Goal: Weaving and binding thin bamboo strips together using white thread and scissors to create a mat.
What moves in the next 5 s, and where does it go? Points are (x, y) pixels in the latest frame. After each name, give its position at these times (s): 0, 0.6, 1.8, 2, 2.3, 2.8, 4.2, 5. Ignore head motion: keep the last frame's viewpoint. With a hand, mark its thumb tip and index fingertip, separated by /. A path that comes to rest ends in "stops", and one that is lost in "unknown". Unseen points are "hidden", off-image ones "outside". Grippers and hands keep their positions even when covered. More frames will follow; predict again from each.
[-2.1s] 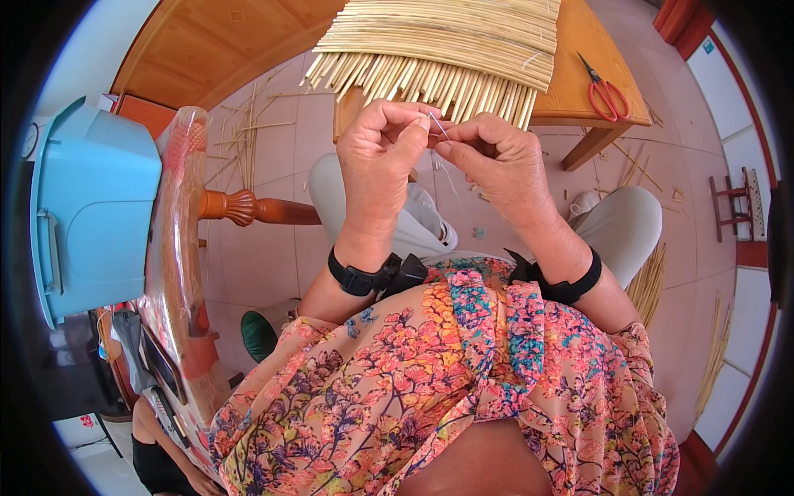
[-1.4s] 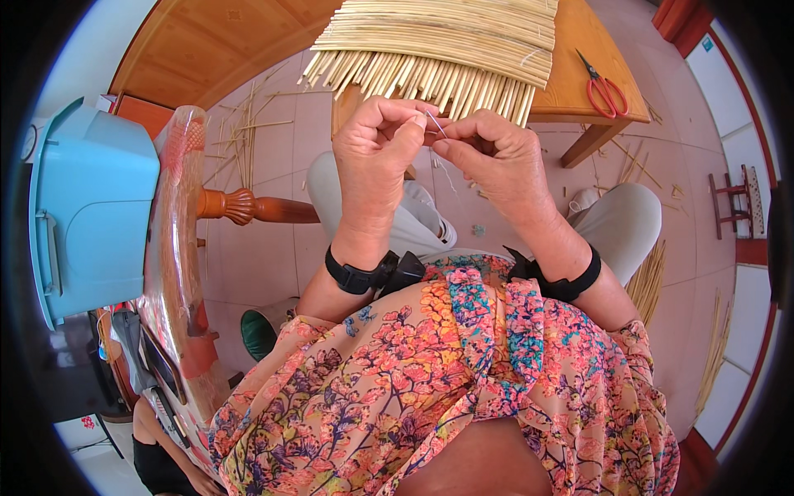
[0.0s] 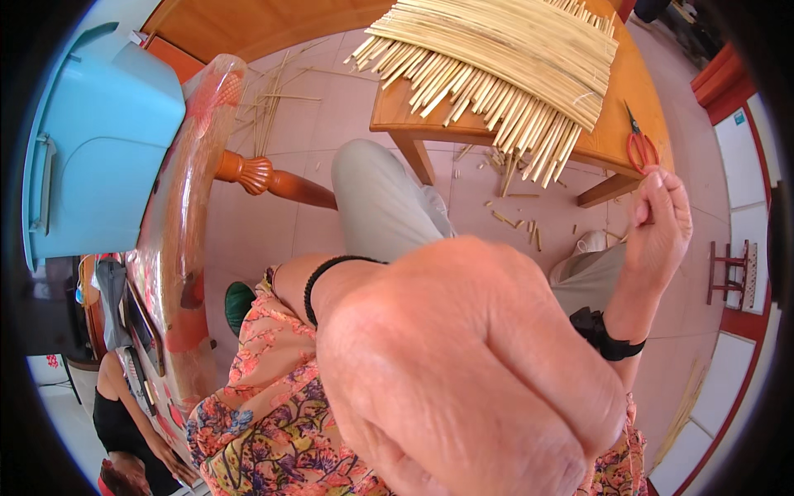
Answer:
white thread: hidden hidden (521, 170) (513, 163) (499, 162) stops
left hand: (493, 480)/(511, 484) (517, 477)/(521, 464) (520, 166)/(521, 165) (501, 138)/(503, 140) (487, 135)/(490, 138) stops
right hand: (654, 176)/(650, 165) (627, 172)/(625, 163) (540, 154)/(549, 166) (533, 159)/(531, 160) (513, 172)/(512, 159) stops

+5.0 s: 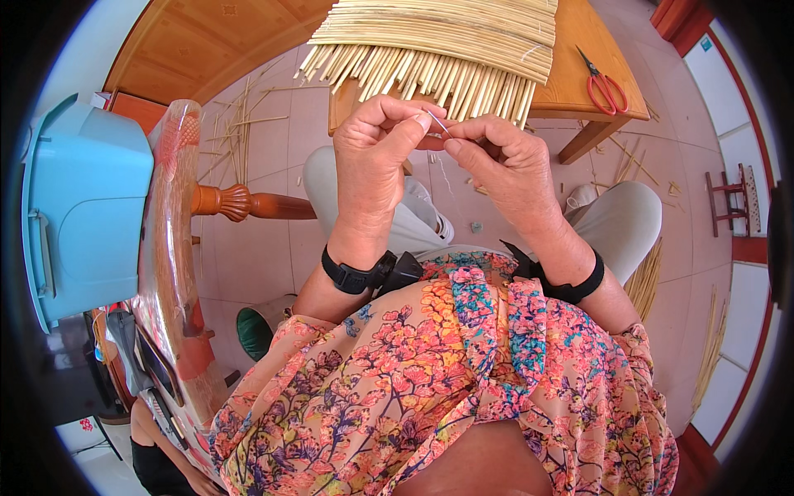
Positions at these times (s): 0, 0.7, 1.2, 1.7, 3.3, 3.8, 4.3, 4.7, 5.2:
white thread: (438, 138) (439, 138) (449, 134) (454, 141) (433, 135) stops
left hand: (420, 112)/(425, 116) (422, 112)/(428, 116) (444, 130)/(452, 130) (455, 135)/(456, 125) (416, 108)/(424, 111) stops
right hand: (453, 143)/(451, 135) (455, 143)/(454, 135) (462, 129)/(463, 119) (465, 121)/(478, 128) unknown

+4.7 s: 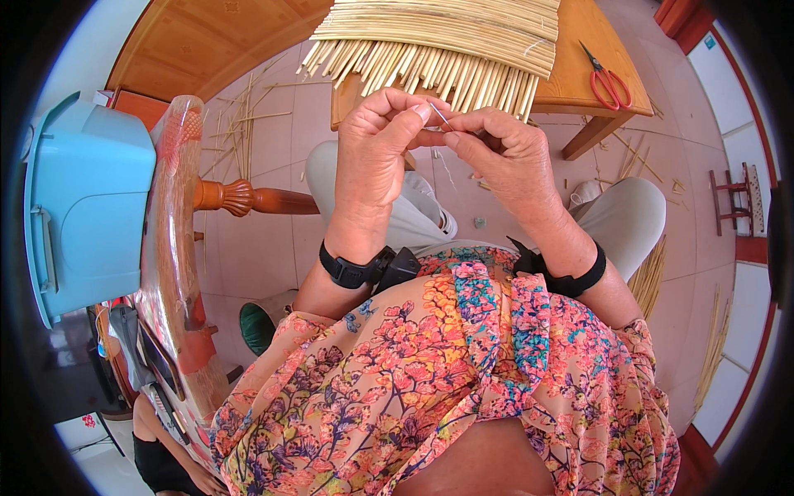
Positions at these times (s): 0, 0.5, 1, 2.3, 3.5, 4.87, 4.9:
sewing needle: (438, 112) (439, 112) (437, 120) (467, 127) (478, 149) (383, 147) (379, 148)
white thread: (437, 129) (437, 128) (438, 130) (479, 130) (578, 121) (572, 138) (572, 137)
right hand: (453, 136)/(452, 128) (456, 135)/(454, 125) (456, 136)/(454, 126) (492, 130)/(492, 130) (696, 130)/(689, 119) (757, 218)/(759, 204) (757, 219)/(759, 205)

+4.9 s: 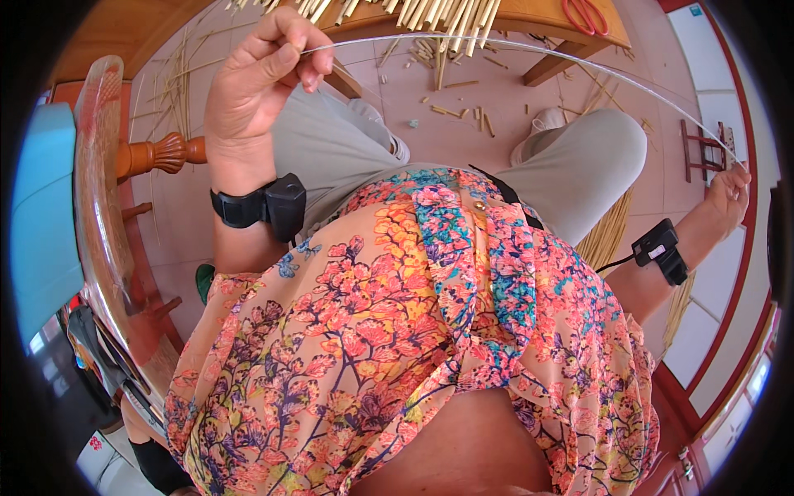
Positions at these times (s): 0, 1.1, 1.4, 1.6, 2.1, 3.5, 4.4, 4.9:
red-handled scissors: (583, 12) (583, 12) (583, 12) (583, 12) (583, 12) (388, 104) (386, 80) (388, 84)
sewing needle: (308, 52) (157, 114) (149, 124) hidden hidden (294, 49) hidden hidden
white thread: (546, 51) (434, 86) (431, 95) (451, 139) (411, 146) (318, 28) (309, 32) (318, 31)
left hand: (295, 43)/(300, 44) (148, 109)/(147, 116) (136, 120)/(137, 130) (177, 126)/(182, 131) (214, 123)/(216, 125) outside (285, 1)/(291, 4) (291, 1)/(295, 1)
right hand: (740, 177)/(743, 164) (702, 191)/(703, 190) (699, 190)/(697, 191) (678, 192)/(674, 194) (657, 67)/(659, 61) (363, 118)/(386, 116) (355, 96)/(386, 98) (355, 95)/(391, 102)

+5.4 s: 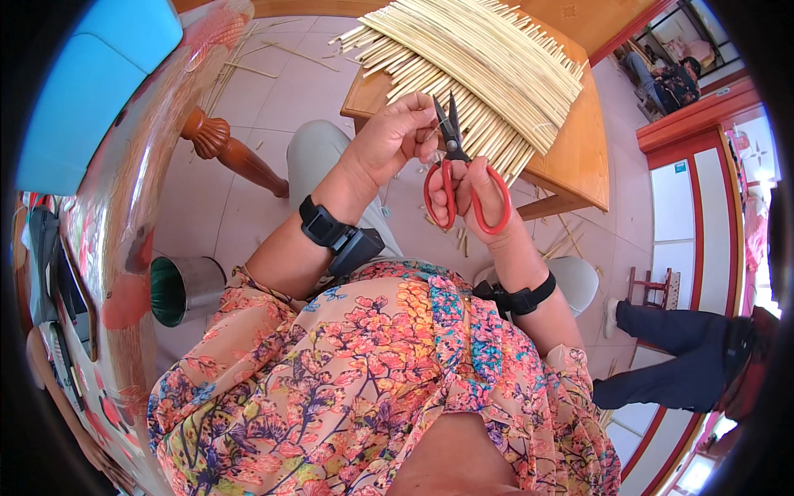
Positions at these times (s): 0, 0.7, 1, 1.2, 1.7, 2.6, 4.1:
red-handled scissors: (458, 162) (483, 186) (516, 211) (525, 212) (526, 213) (537, 253) (580, 172)
white thread: (433, 161) (443, 194) (457, 207) (461, 214) (498, 183) (455, 225) (431, 181)
left hand: (430, 106)/(438, 111) (456, 144)/(461, 148) (459, 159)/(460, 160) (460, 172)/(454, 175) (483, 158)/(474, 170) (423, 173)/(414, 188) (403, 126)/(413, 149)
right hand: (485, 148)/(435, 185) (492, 183)/(468, 203) (522, 211)/(498, 221) (541, 208)/(501, 226) (555, 210)/(497, 230) (544, 250)/(522, 265) (453, 202)/(451, 194)

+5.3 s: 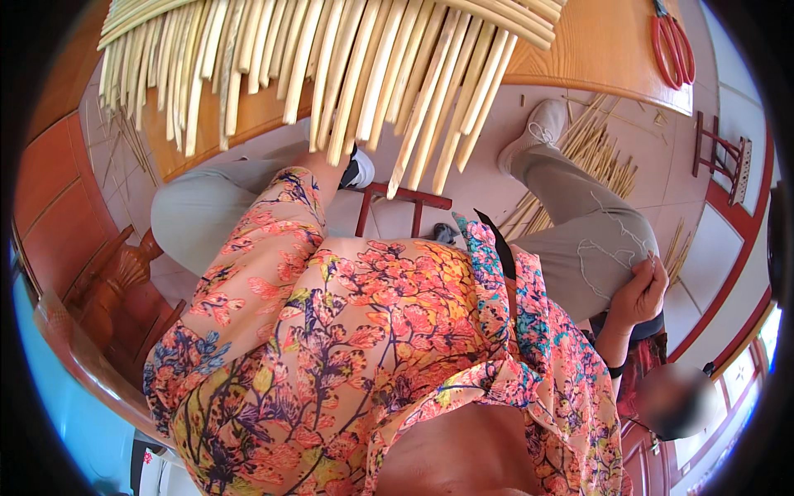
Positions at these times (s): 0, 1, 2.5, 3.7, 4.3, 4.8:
white thread: (610, 248) hidden (665, 92) (640, 25) (624, 12) (607, 2)
right hand: (651, 259)/(653, 250) (647, 121)/(645, 112) (685, 103)/(668, 97) (636, 59)/(645, 16) (647, 23)/outside (664, 18)/(651, 7)

